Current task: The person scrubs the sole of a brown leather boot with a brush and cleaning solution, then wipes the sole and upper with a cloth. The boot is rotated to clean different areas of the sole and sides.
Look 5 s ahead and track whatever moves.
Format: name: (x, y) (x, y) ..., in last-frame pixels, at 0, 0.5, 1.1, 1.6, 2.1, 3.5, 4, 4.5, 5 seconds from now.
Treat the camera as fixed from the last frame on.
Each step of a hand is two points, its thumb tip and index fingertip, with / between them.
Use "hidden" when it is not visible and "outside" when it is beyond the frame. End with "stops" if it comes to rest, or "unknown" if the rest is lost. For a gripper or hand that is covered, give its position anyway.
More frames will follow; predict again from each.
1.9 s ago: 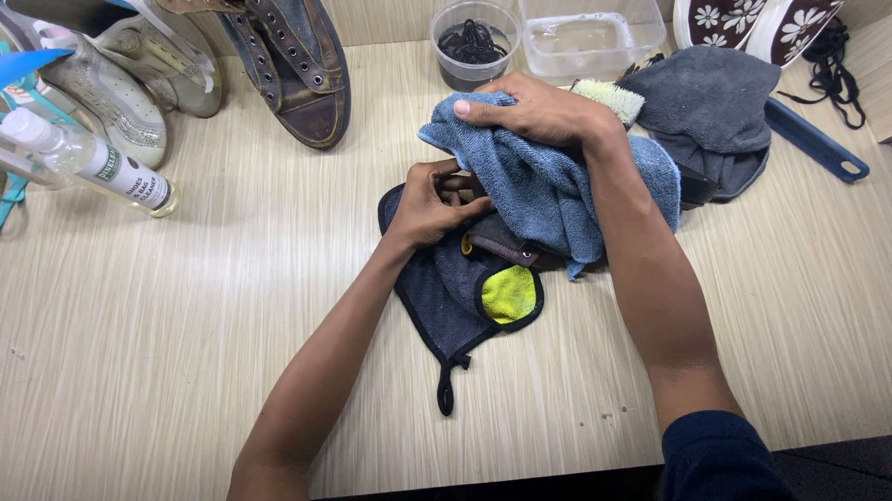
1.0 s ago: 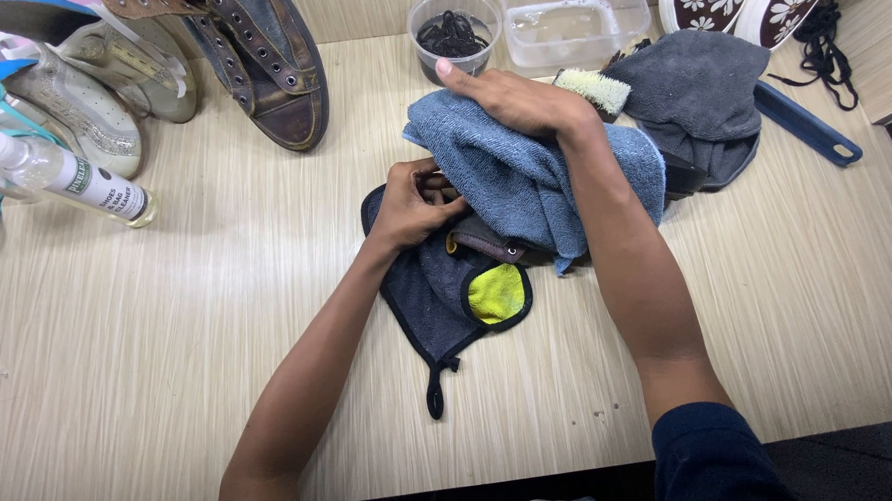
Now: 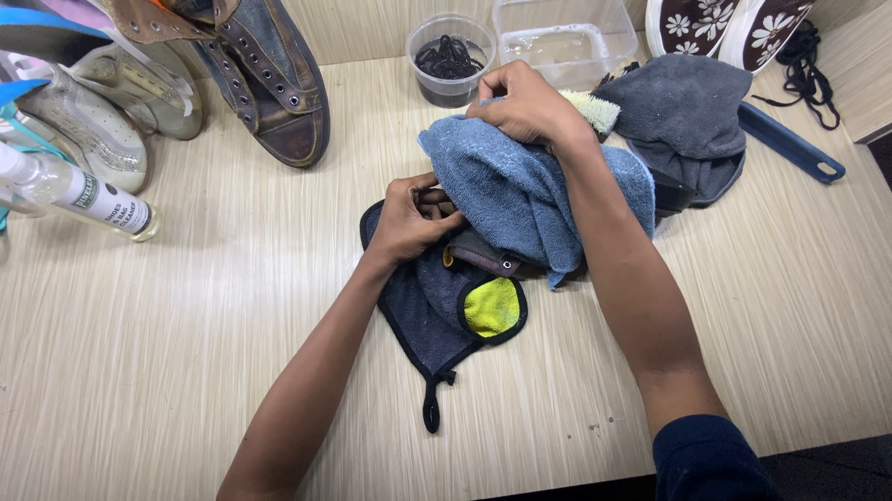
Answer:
brown leather boot with black sole: (546, 216) (545, 215) (547, 212) (549, 212) (545, 198) (528, 179) stops
blue microfiber cloth: (534, 192) (533, 180) (536, 178) (537, 188) (573, 191) (601, 171) (654, 185) (571, 180) (534, 173)
left hand: (472, 210)/(465, 198) (473, 210)/(469, 185) (474, 213)/(468, 167) (474, 213)/(466, 168) (477, 212)/(465, 164) (458, 189)/(441, 153) stops
right hand: (466, 116)/(489, 116) (487, 67)/(505, 72) (485, 39)/(509, 62) (491, 186)/(467, 116) (565, 173)/(538, 101) (607, 144)/(583, 125) (633, 165)/(646, 142) (524, 149)/(536, 113) (482, 132)/(496, 94)

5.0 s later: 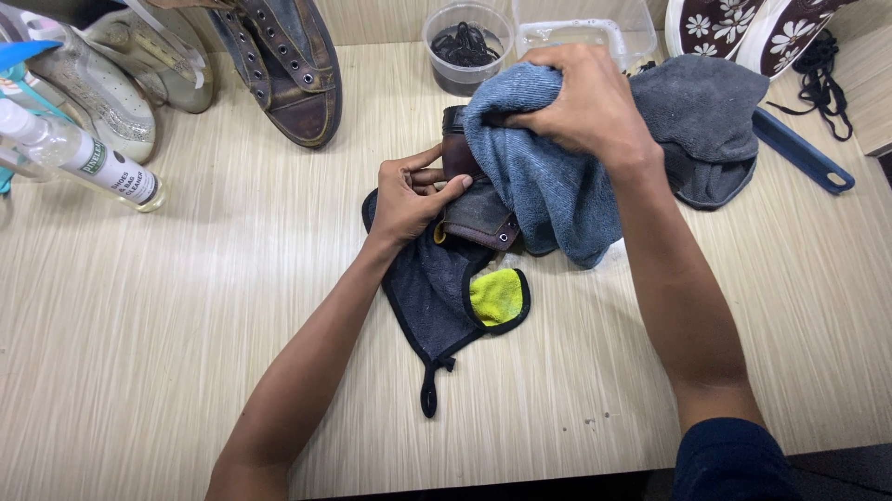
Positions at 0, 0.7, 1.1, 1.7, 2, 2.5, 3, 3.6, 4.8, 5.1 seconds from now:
brown leather boot with black sole: (537, 174) (546, 169) (545, 176) (541, 176) (546, 173) (554, 187) (530, 163) (537, 150) (533, 184) (522, 192)
blue microfiber cloth: (546, 164) (710, 198) (625, 188) (583, 167) (647, 189) (478, 160) (613, 150) (604, 192) (483, 248) (517, 239)
left hand: (468, 178)/(457, 143) (470, 175)/(457, 140) (472, 179)/(459, 133) (469, 179)/(453, 141) (473, 182)/(454, 134) (470, 192)/(451, 198) (464, 174)/(443, 123) (467, 166)/(445, 118) (460, 199)/(462, 166) (467, 207)/(483, 189)
right hand: (497, 120)/(513, 82) (702, 171)/(727, 163) (570, 166)/(583, 116) (546, 130)/(561, 94) (637, 168)/(645, 142) (440, 138)/(436, 65) (614, 114)/(589, 72) (605, 179)/(593, 125) (441, 218)/(421, 185) (507, 213)/(485, 186)

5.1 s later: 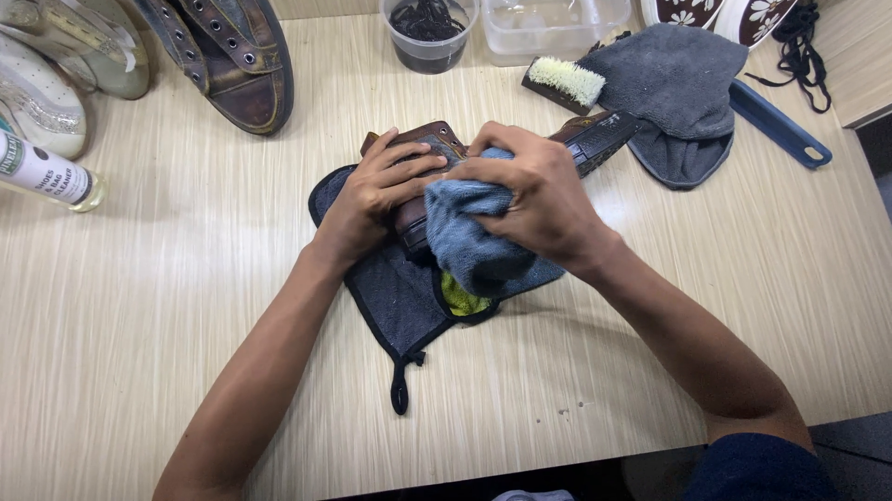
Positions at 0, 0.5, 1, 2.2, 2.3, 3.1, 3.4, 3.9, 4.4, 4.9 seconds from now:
brown leather boot with black sole: (488, 181) (486, 177) (481, 166) (448, 184) (444, 184) (455, 168) (454, 169) (450, 174) (457, 173) (457, 179)
blue microfiber cloth: (481, 234) (596, 180) (625, 154) (574, 200) (570, 197) (582, 214) (589, 209) (591, 205) (593, 207) (596, 214)
left hand: (430, 198)/(446, 179) (422, 188)/(448, 177) (411, 181)/(434, 169) (548, 167)/(540, 125) (545, 176)/(545, 128) (532, 189)/(556, 140) (539, 187)/(547, 144) (532, 196)/(555, 140) (531, 197)/(560, 138) (530, 192)/(566, 137)
right hand: (470, 205)/(444, 178) (591, 125)/(613, 112) (632, 75)/(642, 78) (603, 109)/(601, 130) (594, 103)/(596, 128) (580, 138)/(601, 155) (616, 119)/(616, 122) (587, 165)/(598, 154) (591, 163)/(598, 164) (634, 147)/(614, 149)

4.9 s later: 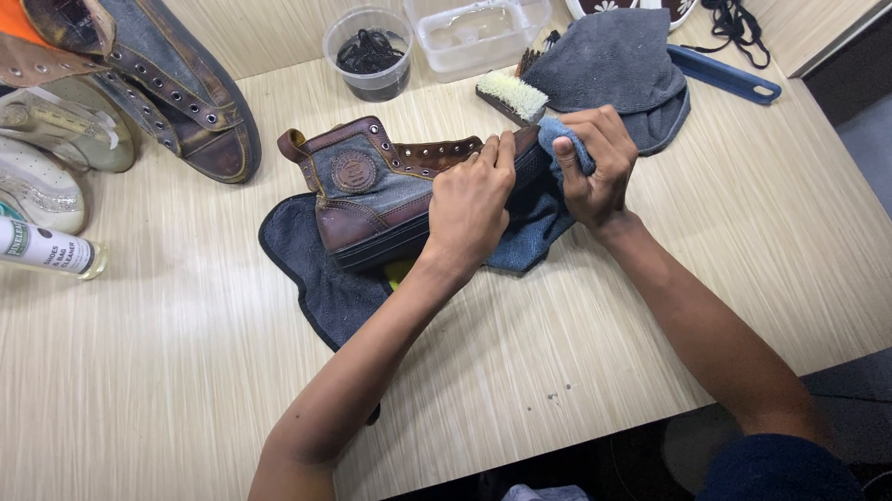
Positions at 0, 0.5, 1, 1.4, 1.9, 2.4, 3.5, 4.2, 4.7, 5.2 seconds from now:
brown leather boot with black sole: (414, 191) (412, 189) (414, 187) (414, 182) (415, 179) (411, 190) (412, 185) (396, 183) (427, 205) (429, 217)
blue microfiber cloth: (541, 202) (537, 200) (540, 201) (536, 204) (565, 173) (490, 183) (466, 202) (539, 198) (538, 220) (530, 220)
left hand: (485, 192)/(506, 136) (482, 186)/(504, 140) (498, 207)/(512, 128) (509, 216)/(504, 122) (483, 220)/(487, 116) (406, 88)/(462, 97) (324, 86)/(435, 102) (477, 155)/(444, 148) (509, 211)/(493, 156) (493, 189)/(513, 163)
right hand: (558, 134)/(548, 139) (543, 135)/(540, 130) (541, 139)/(539, 135) (557, 134)/(560, 131) (624, 85)/(618, 110) (443, 213)/(440, 195) (446, 203)/(431, 182) (574, 112)/(579, 101) (566, 114)/(568, 139) (535, 149)/(536, 139)

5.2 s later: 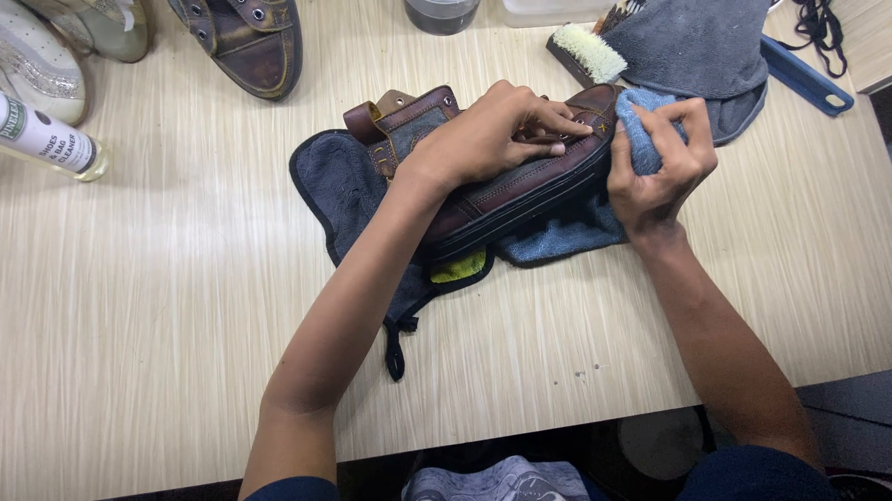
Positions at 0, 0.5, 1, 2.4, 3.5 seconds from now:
brown leather boot with black sole: (491, 174) (483, 157) (465, 148) (455, 153) (475, 97)
blue microfiber cloth: (599, 195) (532, 203) (578, 171) (599, 178) (590, 185)
left hand: (567, 155)/(598, 130) (552, 131)/(578, 111) (544, 172)/(545, 77) (469, 139)/(486, 99) (456, 71)/outside
right hand: (625, 119)/(627, 108) (470, 253)/(438, 230) (638, 108)/(642, 100) (520, 202)/(564, 74) (638, 95)/(644, 87)

